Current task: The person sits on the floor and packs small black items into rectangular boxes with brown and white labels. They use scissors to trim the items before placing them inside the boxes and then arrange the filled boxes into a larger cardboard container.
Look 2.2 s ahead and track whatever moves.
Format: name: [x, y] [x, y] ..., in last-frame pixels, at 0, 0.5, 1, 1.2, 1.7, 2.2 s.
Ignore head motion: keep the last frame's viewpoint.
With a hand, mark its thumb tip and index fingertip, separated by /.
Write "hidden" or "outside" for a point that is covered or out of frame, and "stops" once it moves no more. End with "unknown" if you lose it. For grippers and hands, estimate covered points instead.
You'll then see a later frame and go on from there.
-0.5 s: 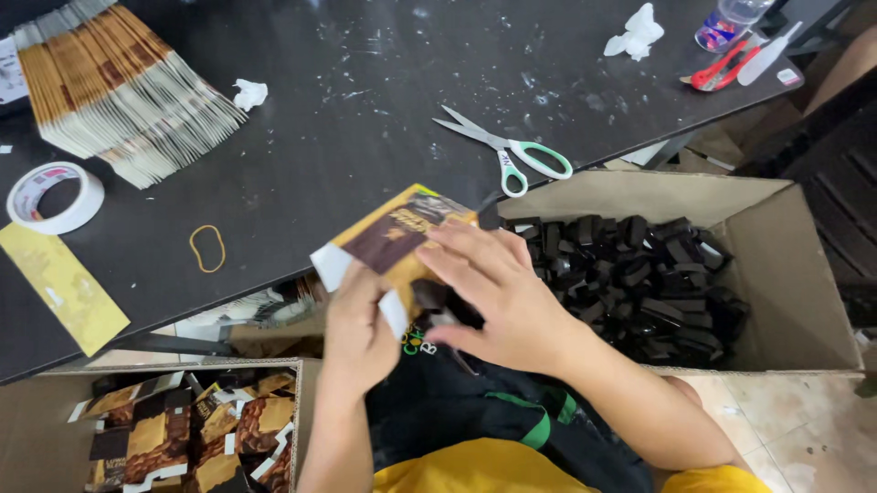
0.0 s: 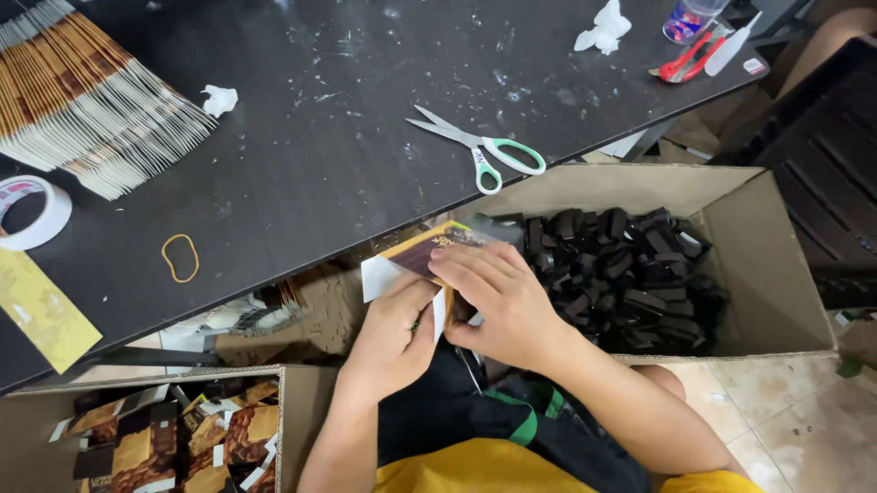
yellow and brown printed carton: [425, 267] [444, 289] [422, 266] [413, 266] [468, 340] [465, 306]
dark brown open carton: [486, 359] [486, 359] [497, 358] [513, 350] [521, 362] [531, 335]
left hand: [433, 303]/[454, 301] [497, 330]/[380, 253] [458, 307]/[340, 258] [456, 306]/[346, 241] [431, 334]/[444, 251] [486, 319]/[487, 322]
right hand: [450, 311]/[426, 267] [517, 338]/[464, 254] [541, 428]/[500, 360] [559, 349]/[546, 350] [506, 310]/[498, 299] [526, 290]/[520, 301]

